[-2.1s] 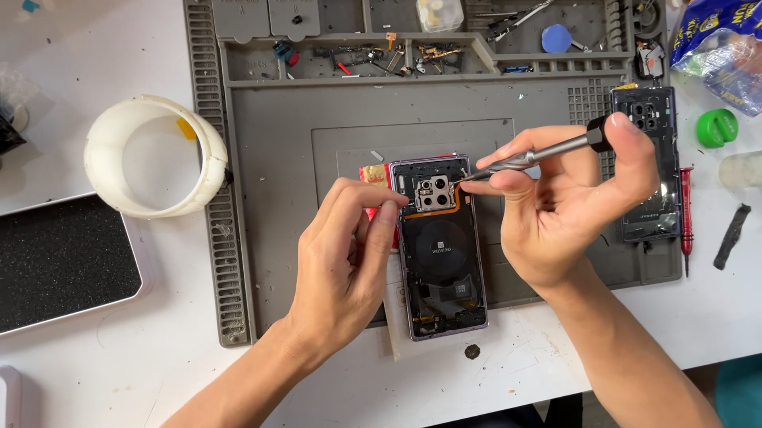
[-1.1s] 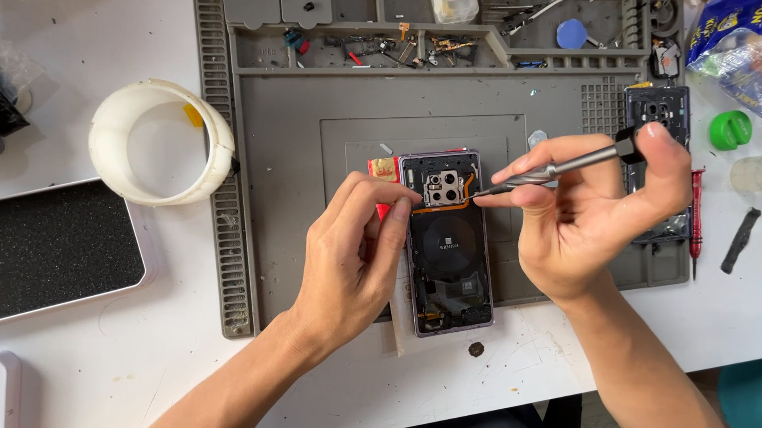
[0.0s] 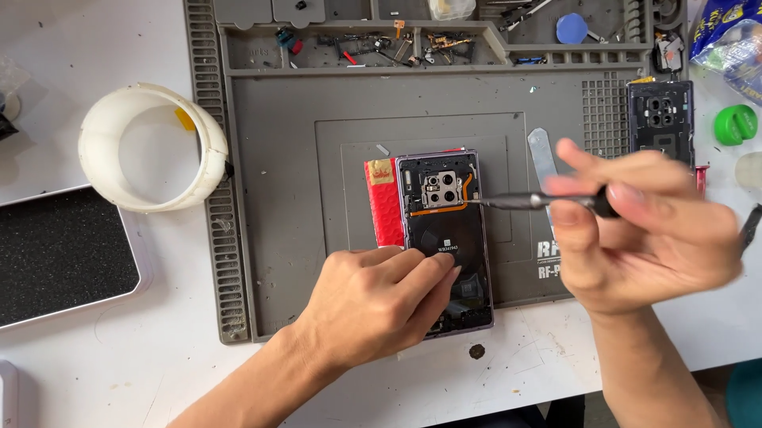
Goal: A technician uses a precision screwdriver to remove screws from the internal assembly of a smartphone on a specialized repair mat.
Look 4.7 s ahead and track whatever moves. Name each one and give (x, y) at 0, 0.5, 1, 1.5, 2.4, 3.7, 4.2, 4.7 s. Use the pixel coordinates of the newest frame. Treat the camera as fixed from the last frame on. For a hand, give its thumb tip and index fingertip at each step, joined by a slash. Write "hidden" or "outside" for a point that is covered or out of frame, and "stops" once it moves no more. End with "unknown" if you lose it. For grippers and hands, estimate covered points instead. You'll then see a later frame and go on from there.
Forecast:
silver precision screwdriver with black cap: (543, 201) (541, 206) (543, 198) (545, 199) (537, 195) (533, 197) (594, 169) (633, 156)
left hand: (448, 267)/(432, 275) (437, 254)/(411, 272) (421, 234)/(420, 213) (421, 235)/(420, 211) (421, 234)/(421, 210) (421, 238)/(418, 211) (425, 235)/(421, 202) (424, 243)/(428, 208)
right hand: (570, 197)/(625, 186) (565, 200)/(615, 190) (559, 213)/(604, 192) (555, 207)/(610, 193) (529, 214)/(594, 188) (491, 204)/(571, 182) (529, 181)/(695, 137) (554, 173)/(747, 109)

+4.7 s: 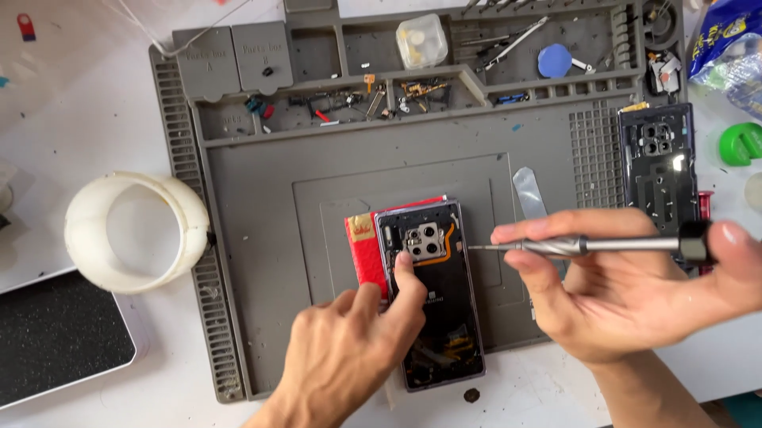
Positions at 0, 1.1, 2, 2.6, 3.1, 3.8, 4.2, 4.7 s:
silver precision screwdriver with black cap: (593, 245) (604, 285) outside outside outside outside outside outside
left hand: (407, 294)/(407, 261) (412, 294)/(401, 266) (410, 288)/(405, 269) (402, 260)/(403, 261) (626, 187)/(613, 193) (679, 197)/(663, 194) (634, 192)/(659, 199) (712, 249)/(697, 234)
right hand: (524, 240)/(695, 230) (527, 285)/(543, 271) outside/(728, 217) outside outside outside outside outside

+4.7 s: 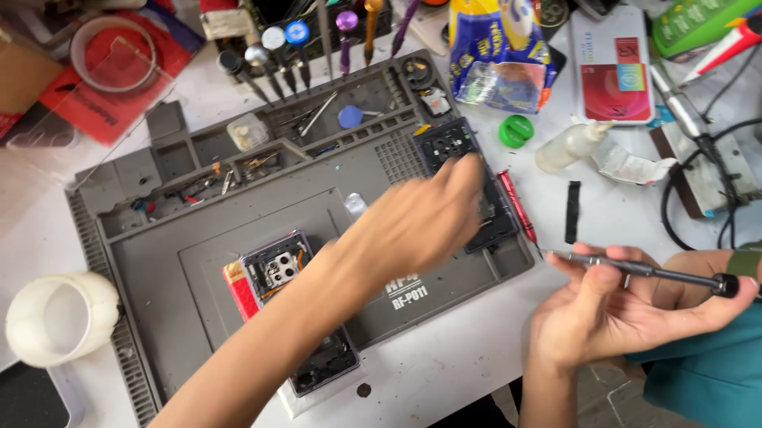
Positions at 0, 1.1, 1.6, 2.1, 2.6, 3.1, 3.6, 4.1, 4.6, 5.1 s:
silver precision screwdriver with black cap: (637, 270) (435, 395) (438, 396) (434, 406) (408, 366) (355, 331) (317, 242) (316, 238) (300, 249) (294, 243)
left hand: (473, 209)/(462, 202) (355, 407)/(350, 416) (346, 407)/(344, 425) (344, 416)/outside (333, 404)/(325, 415) (322, 403)/(288, 364) (336, 368)/(311, 345) stops
right hand: (613, 258)/(736, 289) (426, 397)/(429, 379) (436, 399)/(422, 396) (458, 403)/(407, 406) (380, 386)/(466, 323) (332, 351)/(413, 267) (333, 242)/(311, 230) (326, 241)/(317, 220) (309, 255)/(317, 238) (305, 252)/(310, 226)

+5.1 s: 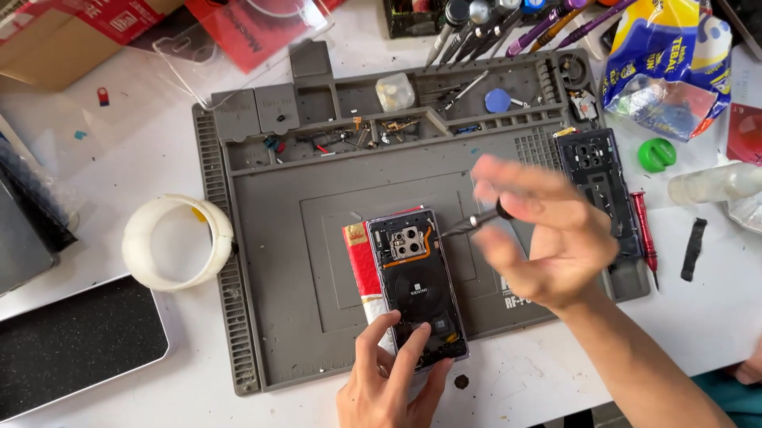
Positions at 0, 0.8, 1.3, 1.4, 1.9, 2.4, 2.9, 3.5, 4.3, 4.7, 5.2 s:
silver precision screwdriver with black cap: (476, 221) (557, 327) (621, 412) (633, 375) (679, 231) (710, 134) (749, 140) (698, 164) (525, 161) (545, 206) (504, 239)
left hand: (439, 350)/(426, 330) (435, 351)/(422, 330) (454, 258)/(449, 253) (516, 211)/(507, 212) (592, 151)/(600, 151) (559, 144)/(567, 127) (593, 168)/(592, 142) (524, 216)/(517, 194) (283, 206)/(305, 253) (369, 246)/(365, 256) (396, 268)/(403, 273)
right hand: (481, 232)/(509, 208) (476, 234)/(496, 218) (614, 407)/(549, 345) (498, 395)/(451, 382) outside/(475, 390) (705, 126)/outside outside (711, 157)/outside (538, 166)/(542, 142) (528, 213)/(646, 160) (474, 253)/(592, 204)

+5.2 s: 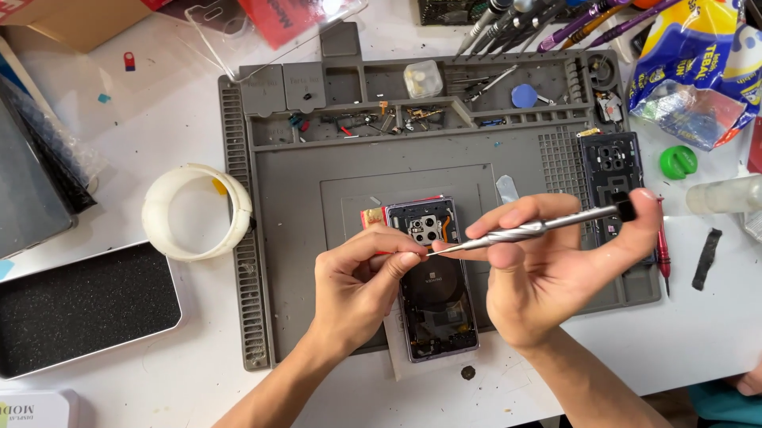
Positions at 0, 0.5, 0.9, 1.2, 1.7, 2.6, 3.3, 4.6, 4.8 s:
silver precision screwdriver with black cap: (532, 229) (530, 238) (517, 238) (512, 213) (502, 204) (479, 216) (485, 202) (482, 189) (472, 185)
left hand: (416, 254)/(421, 259) (423, 254)/(424, 260) (422, 254)/(417, 265) (431, 265)/(430, 264) (359, 209)/(358, 223) (407, 268)/(395, 211) (409, 267)/(396, 215) (407, 265)/(390, 206) (407, 265)/(389, 206)
right hand: (500, 242)/(626, 199) (492, 250)/(618, 216) (487, 247)/(615, 216) (479, 233)/(587, 167) (489, 211)/(549, 186) (493, 206)/(519, 206) (456, 215)/(523, 181) (456, 199)/(527, 156) (448, 199)/(507, 155)

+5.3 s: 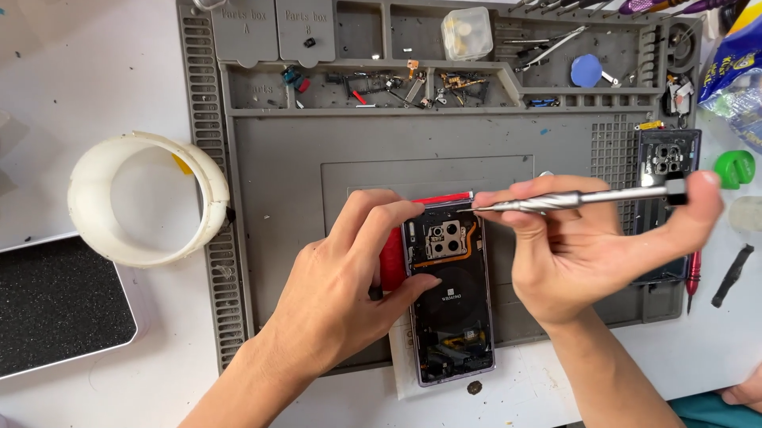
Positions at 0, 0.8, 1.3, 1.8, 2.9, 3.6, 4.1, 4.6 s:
silver precision screwdriver with black cap: (579, 199) (533, 217) (510, 221) (545, 223) hidden outside outside outside
left hand: (428, 280)/(414, 212) (428, 281)/(414, 215) (428, 282)/(416, 216) (433, 286)/(424, 215) (433, 282)/(424, 220) (715, 205)/(696, 202) (668, 171)/(693, 164) (681, 280)/(625, 288)
right hand: (523, 194)/(677, 183) (515, 224)/(600, 212) (518, 231)/(591, 208) (542, 231)/(596, 226) (530, 264)/(604, 260) outside outside outside

